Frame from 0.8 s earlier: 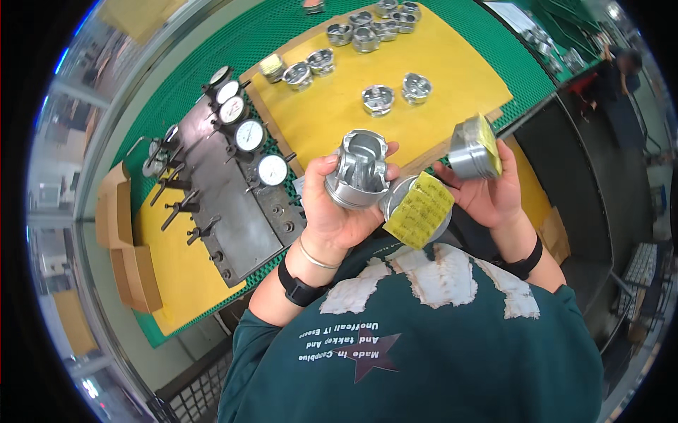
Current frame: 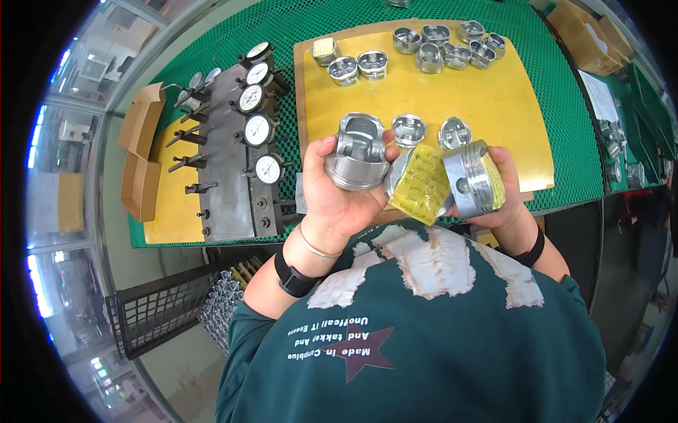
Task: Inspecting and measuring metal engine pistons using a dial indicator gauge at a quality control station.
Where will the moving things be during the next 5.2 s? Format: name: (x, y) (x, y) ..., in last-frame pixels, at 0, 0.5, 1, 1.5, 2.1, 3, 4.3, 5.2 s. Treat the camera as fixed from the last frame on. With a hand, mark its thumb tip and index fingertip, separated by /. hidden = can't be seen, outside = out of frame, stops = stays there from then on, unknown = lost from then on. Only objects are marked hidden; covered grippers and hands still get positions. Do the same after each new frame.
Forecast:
silver metal piston: (358, 152) (379, 158) (351, 161) (357, 152) (402, 130) (506, 107) stops
metal piston with yellow note: (472, 180) (522, 132) (507, 81) (506, 69) stops
metal piston with taped yellow label: (418, 183) (479, 138) (503, 116) (518, 102) (525, 101) (529, 89) (529, 89) hidden
left hand: (330, 136)/(375, 125) (362, 146)/(389, 143) (333, 147)/(359, 147) (341, 139)/(363, 138) (408, 136)/(398, 112) (446, 115)/(430, 81) (433, 155)/(422, 123) (417, 158)/(410, 127)
right hand: (491, 144)/(448, 144) (533, 117)/(508, 113) (501, 96)/(507, 83) (517, 112)/(522, 95) (524, 113)/(527, 96) (508, 119)/(509, 93) (523, 99)/(524, 75) (488, 64)/(477, 37)

